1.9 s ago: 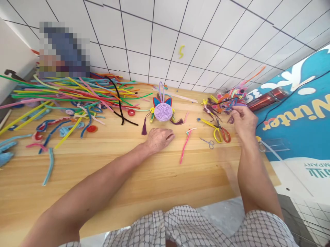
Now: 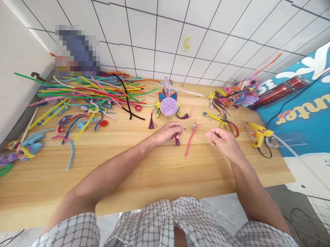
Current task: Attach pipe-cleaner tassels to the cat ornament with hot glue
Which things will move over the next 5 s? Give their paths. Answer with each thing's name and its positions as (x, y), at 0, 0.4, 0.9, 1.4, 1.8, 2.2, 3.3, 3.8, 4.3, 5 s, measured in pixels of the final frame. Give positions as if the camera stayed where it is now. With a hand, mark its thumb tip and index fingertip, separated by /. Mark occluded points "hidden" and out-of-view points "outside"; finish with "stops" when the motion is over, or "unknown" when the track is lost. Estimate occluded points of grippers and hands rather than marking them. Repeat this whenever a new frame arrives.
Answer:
yellow hot glue gun: (260, 133) (260, 133) (260, 133) (260, 133) (260, 133) (260, 133) hidden (208, 138) (193, 142) (191, 143)
dark purple tassel: (177, 141) (175, 143) (180, 142) (176, 143) (171, 146) (178, 135) hidden hidden hidden hidden
left hand: (185, 130)/(183, 134) (187, 130)/(186, 134) (189, 132)/(185, 135) (189, 133)/(186, 134) (189, 135)/(185, 136) (185, 135)/(184, 138) (179, 133)/(180, 135) (175, 132)/(175, 134) stops
right hand: (204, 133)/(210, 141) (261, 169)/(267, 182) (234, 154)/(236, 153) (190, 132)/(190, 136) (190, 135)/(189, 138) (191, 135)/(190, 139) unknown

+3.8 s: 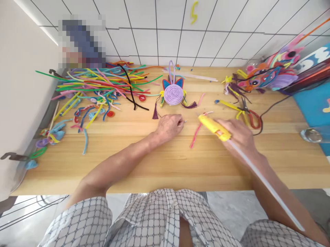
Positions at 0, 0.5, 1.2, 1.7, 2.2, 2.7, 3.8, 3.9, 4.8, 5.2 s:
yellow hot glue gun: (216, 128) (200, 134) (196, 135) (197, 135) (200, 133) (197, 134) (199, 132) (200, 132) (210, 125) (203, 95)
left hand: (180, 123)/(181, 125) (181, 122)/(181, 124) (180, 122)/(182, 123) (180, 123)/(181, 124) (180, 123)/(181, 124) (180, 122)/(181, 124) (181, 122)/(182, 124) (180, 122)/(182, 124) (180, 111)/(181, 113) (174, 95)/(173, 101)
right hand: (220, 129)/(215, 122) (208, 135)/(200, 128) (205, 134)/(198, 128) (206, 134)/(198, 129) (208, 135)/(200, 127) (208, 135)/(198, 128) (209, 135)/(200, 127) (209, 134)/(200, 127) (211, 128)/(208, 120) (200, 104)/(199, 104)

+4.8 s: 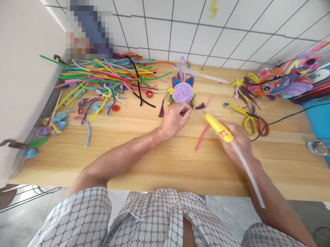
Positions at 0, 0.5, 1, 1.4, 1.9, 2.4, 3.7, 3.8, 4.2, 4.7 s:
yellow hot glue gun: (219, 128) (218, 98) (216, 96) (214, 95) (212, 93) stops
left hand: (187, 111)/(189, 113) (184, 94)/(182, 100) (183, 94)/(181, 100) (183, 93)/(180, 100) (186, 93)/(181, 101) (188, 94)/(182, 101) (187, 93)/(183, 100) (185, 94)/(183, 99) stops
right hand: (218, 132)/(216, 123) (212, 106)/(210, 105) unknown

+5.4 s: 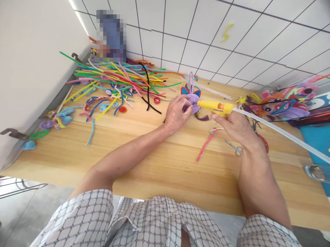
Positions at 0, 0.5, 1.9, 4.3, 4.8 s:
left hand: (190, 105)/(190, 108) (190, 105)/(190, 108) (191, 105)/(190, 107) (190, 109)/(194, 99) (190, 109)/(194, 100)
right hand: (212, 115)/(212, 117) (213, 115)/(214, 119) (214, 115)/(218, 122) (214, 114)/(214, 120) (213, 114)/(213, 119)

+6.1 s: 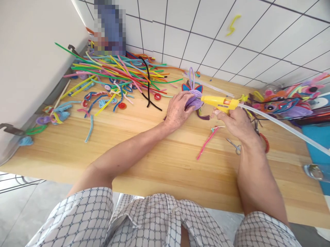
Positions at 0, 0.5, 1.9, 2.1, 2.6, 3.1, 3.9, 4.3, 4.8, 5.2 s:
yellow hot glue gun: (222, 104) (224, 103) (223, 103) (224, 102) (329, 117) (320, 155) (289, 146) (292, 148) (296, 150) (296, 150)
dark purple tassel: hidden hidden hidden hidden hidden (183, 117) (181, 116) (182, 117) (186, 119) (192, 121)
left hand: (192, 105)/(196, 97) (191, 106)/(196, 97) (192, 106)/(196, 96) (191, 106)/(195, 96) (194, 103)/(187, 91) (191, 100)/(184, 94) (187, 99)/(184, 94) (187, 98)/(186, 94) (182, 96)/(185, 92) (186, 96)/(191, 91)
right hand: (215, 111)/(214, 115) (216, 111)/(214, 116) (215, 111)/(213, 114) (215, 109)/(215, 111) (305, 123)/(293, 120) (311, 154)/(304, 154) (281, 148)/(288, 147) unknown

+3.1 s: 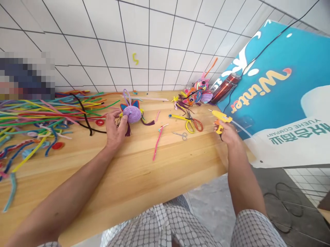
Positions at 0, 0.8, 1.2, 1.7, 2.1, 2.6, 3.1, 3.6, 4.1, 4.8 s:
purple pipe-cleaner cat ornament: (131, 113) (131, 113) (132, 113) (133, 112) (130, 110) (119, 91) (138, 93) (142, 103) (140, 106) (145, 70)
yellow hot glue gun: (222, 119) (213, 119) stops
dark purple tassel: (128, 130) (129, 130) (130, 131) (128, 131) (126, 132) (122, 133) (134, 136) (148, 139) (150, 139) (130, 106)
left hand: (126, 115)/(121, 112) (126, 115)/(123, 111) (125, 114)/(125, 111) (121, 114)/(125, 110) (121, 113)/(127, 108) (100, 113)/(111, 90) (124, 150)/(143, 123) (126, 126)/(134, 88) (141, 125)/(130, 99) (122, 103)/(110, 83)
right hand: (216, 120)/(217, 121) (210, 123)/(214, 120) unknown

